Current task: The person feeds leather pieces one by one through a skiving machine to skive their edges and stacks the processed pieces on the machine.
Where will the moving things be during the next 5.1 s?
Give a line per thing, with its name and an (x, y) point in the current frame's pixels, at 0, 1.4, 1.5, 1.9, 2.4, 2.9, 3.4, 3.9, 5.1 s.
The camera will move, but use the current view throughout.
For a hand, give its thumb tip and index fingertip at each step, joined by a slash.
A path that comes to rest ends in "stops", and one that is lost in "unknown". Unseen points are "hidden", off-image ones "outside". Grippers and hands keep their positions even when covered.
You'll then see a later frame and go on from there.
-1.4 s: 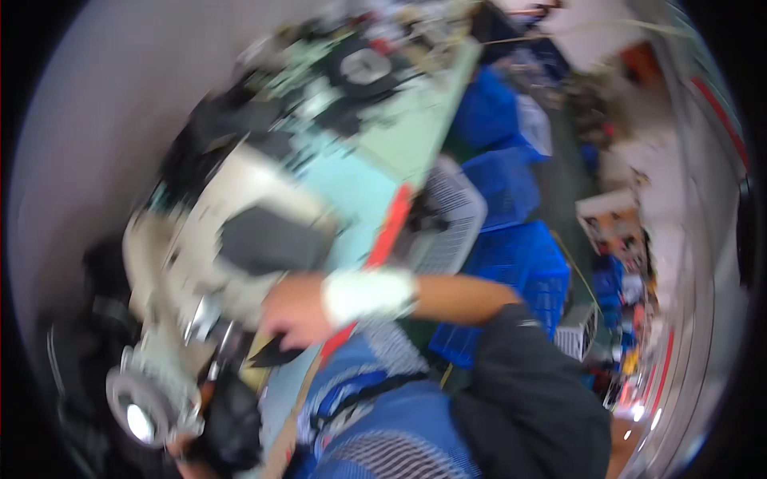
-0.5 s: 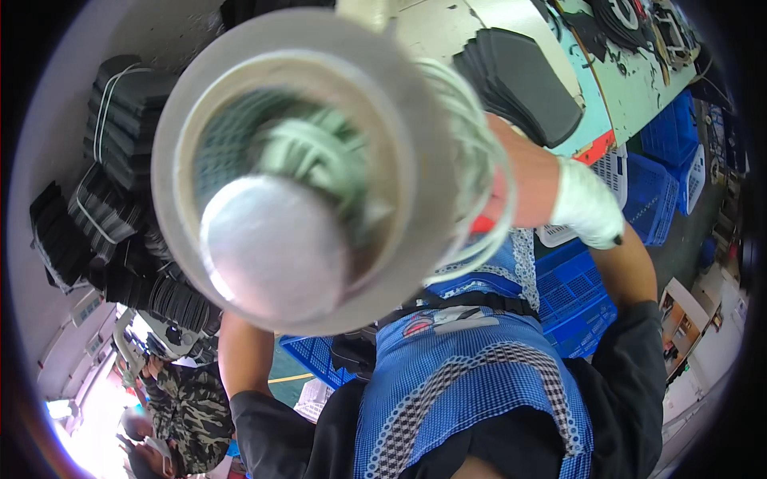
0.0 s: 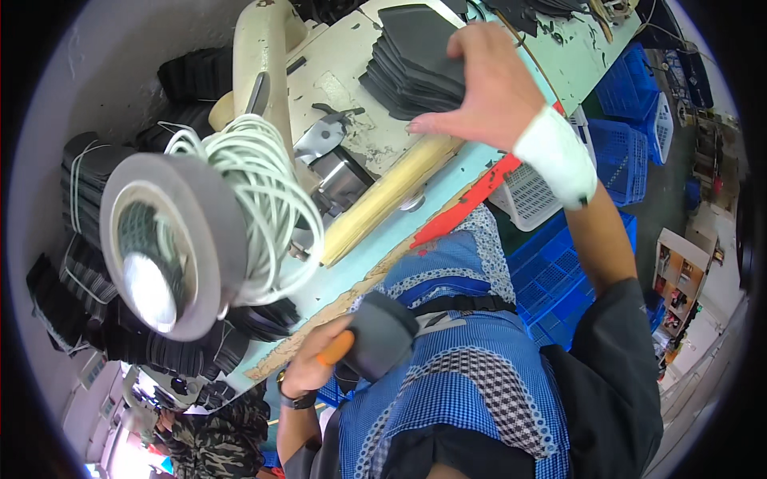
stack of black leather pieces: (416, 66) (416, 66) (416, 66) (416, 66) (416, 66) (416, 66) (440, 46) (514, 18) (268, 296)
small bunch of black leather pieces: (381, 335) (313, 274) (319, 279) (321, 287) hidden hidden hidden hidden hidden
curled pile of black leather pieces: (264, 319) (264, 319) (264, 319) (264, 319) (264, 319) (264, 319) (264, 319) (264, 319) (249, 308)
left hand: (349, 332)/(362, 323) (284, 235)/(281, 233) (288, 240)/(291, 240) (312, 257)/(311, 251) (282, 247)/(290, 243) (301, 226)/(296, 242) (441, 277)/(447, 262) (500, 70)/(489, 47) (283, 308)/(277, 298)
right hand: (433, 103)/(456, 52) (399, 227)/(389, 215) (396, 217)/(385, 202) (395, 213)/(376, 200) (454, 208)/(439, 188) (416, 216)/(397, 210) (447, 82)/(472, 54) (525, 16)/(500, 11) (265, 307)/(267, 285)

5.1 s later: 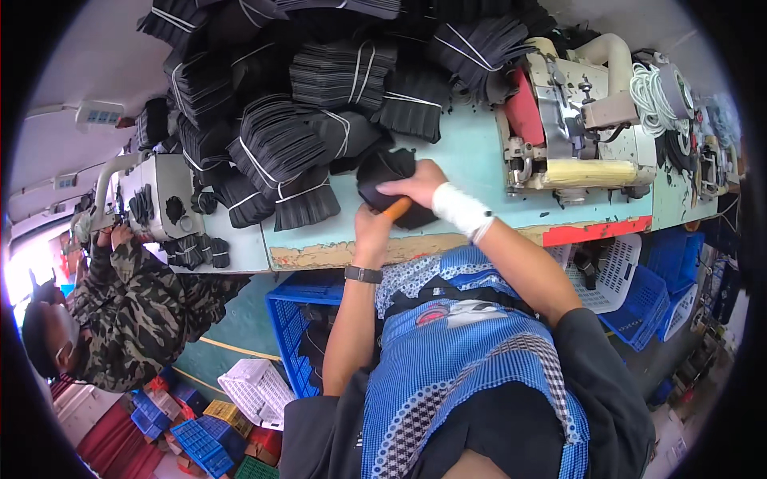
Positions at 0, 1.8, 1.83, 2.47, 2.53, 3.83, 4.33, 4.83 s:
stack of black leather pieces: (395, 186) (568, 276) (571, 275) (539, 260) (538, 258) (541, 199) (546, 197) (550, 196)
left hand: (399, 207)/(392, 197) (607, 302)/(592, 210) (607, 302)/(594, 208) (570, 281)/(575, 248) (574, 271)/(576, 235) (533, 162)/(531, 165) (529, 157)/(522, 165) (535, 166)/(526, 170)
right hand: (386, 191)/(394, 179) (605, 279)/(547, 264) (605, 278)/(549, 261) (564, 264)/(521, 239) (567, 263)/(527, 235) (582, 213)/(567, 211) (586, 213)/(575, 206) (589, 211)/(580, 203)

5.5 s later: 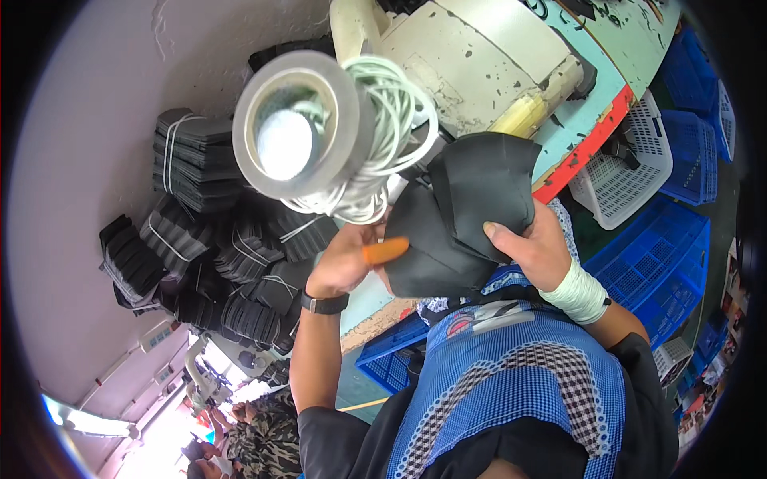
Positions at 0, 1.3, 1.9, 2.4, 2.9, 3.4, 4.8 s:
stack of black leather pieces: (459, 216) (469, 208) (474, 201) (482, 193) (500, 238) (516, 256) (463, 247)
left hand: (401, 215)/(411, 219) (406, 214)/(418, 212) (410, 215)/(418, 209) (414, 214)/(422, 218) (478, 256)/(487, 207) (418, 280)/(472, 205) (401, 220)/(416, 220)
right hand: (493, 227)/(487, 206) (496, 224)/(509, 182) (499, 225)/(514, 182) (502, 221)/(517, 179) (562, 256)/(525, 201) (524, 315)/(504, 261) (499, 210)/(488, 209)

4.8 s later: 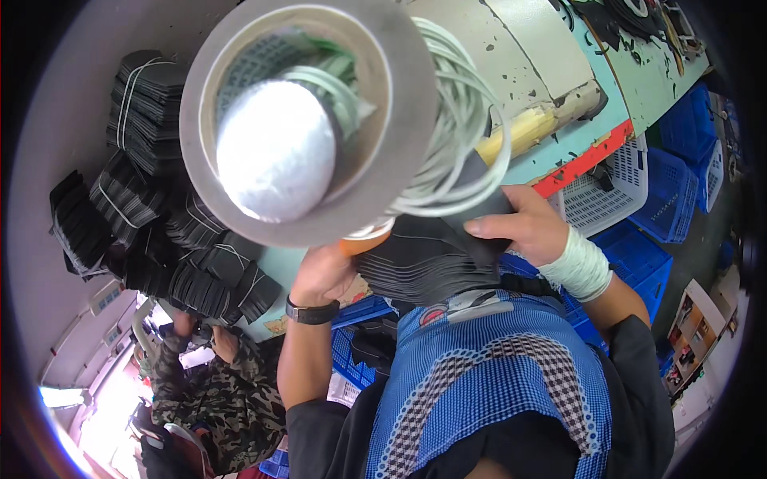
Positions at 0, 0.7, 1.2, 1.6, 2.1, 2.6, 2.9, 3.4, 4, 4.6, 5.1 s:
stack of black leather pieces: (434, 249) (432, 242) (441, 242) (432, 242) (447, 239) (443, 234) (444, 230) (448, 223) (446, 219) (462, 209) (471, 204)
left hand: (372, 208)/(387, 211) (377, 208)/(397, 208) (383, 208)/(399, 205) (371, 213)/(392, 200) (388, 218)/(398, 202) (387, 218)/(399, 200) (384, 208)/(393, 191) (391, 202)/(409, 207) (379, 210)/(394, 211) (386, 213)/(404, 206) (390, 212)/(406, 206)
right hand: (482, 221)/(467, 214) (480, 220)/(472, 211) (482, 218)/(474, 200) (477, 217)/(472, 198) (489, 213)/(478, 191) (483, 217)/(475, 194) (485, 215)/(478, 189) (500, 207)/(490, 179) (489, 208)/(484, 176) (496, 202)/(498, 163) (502, 207)/(507, 167)

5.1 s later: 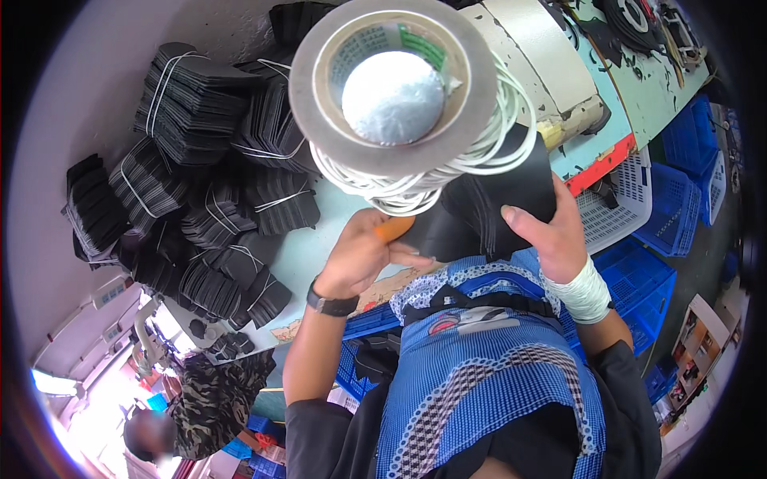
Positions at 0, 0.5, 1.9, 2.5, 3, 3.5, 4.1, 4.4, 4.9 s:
stack of black leather pieces: (482, 210) (498, 200) (423, 254) (411, 284) (404, 303) (411, 274) (408, 262) (406, 255) (404, 245)
black leather piece: hidden hidden hidden (539, 109) (534, 80) (534, 80) (534, 80) (534, 80) hidden
left hand: (404, 218)/(420, 214) (420, 219)/(425, 200) (404, 232)/(399, 230) (328, 211)/(344, 191) (366, 221)/(367, 204) (353, 218)/(365, 204) (353, 222)/(367, 206) (376, 208)/(386, 195) (367, 209)/(374, 198)
right hand: (511, 210)/(515, 174) (521, 211)/(522, 174) (505, 169)/(512, 128) (518, 114)/(515, 99) (499, 166)/(492, 142) (496, 184)/(485, 156) (520, 184)/(513, 173) (546, 127)/(544, 115) (521, 206)/(512, 195)

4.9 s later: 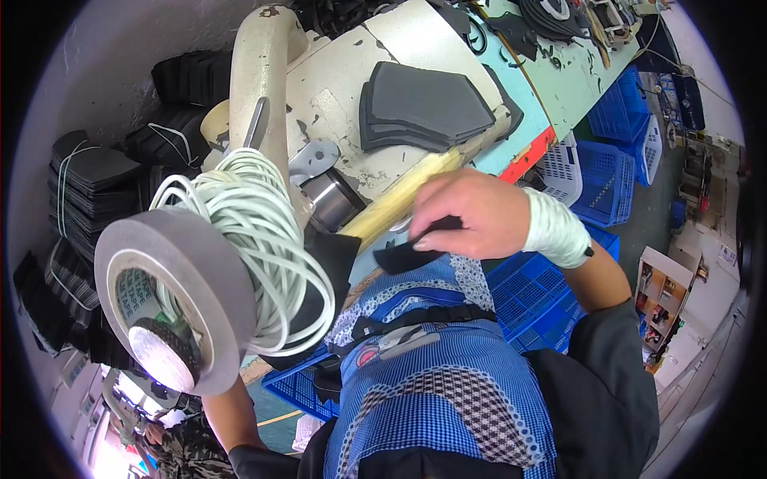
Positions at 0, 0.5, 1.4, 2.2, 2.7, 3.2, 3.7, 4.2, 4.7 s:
stack of black leather pieces: (318, 287) (346, 279) (386, 332) (314, 291) (326, 299) (341, 289) (346, 305) (354, 314) (362, 323)
black leather piece: hidden hidden hidden (335, 272) (376, 200) (430, 123) stops
black leather piece: hidden hidden hidden hidden hidden (351, 233) (377, 241) (400, 204) (433, 154)
left hand: (274, 259)/(281, 245) (275, 261)/(277, 247) (332, 332)/(347, 313) (300, 266)/(297, 266) (296, 245)/(291, 241) (275, 253)/(269, 248) (288, 269)/(277, 267) (297, 283)/(280, 283) (285, 300)/(282, 303)
right hand: (420, 245)/(409, 234) (398, 243)/(388, 233) (395, 218)/(404, 224) (386, 220)/(398, 227) (386, 219)/(374, 176) (373, 226)/(352, 177) (394, 228)/(392, 222) (391, 219)/(380, 208) (433, 178)/(424, 158)

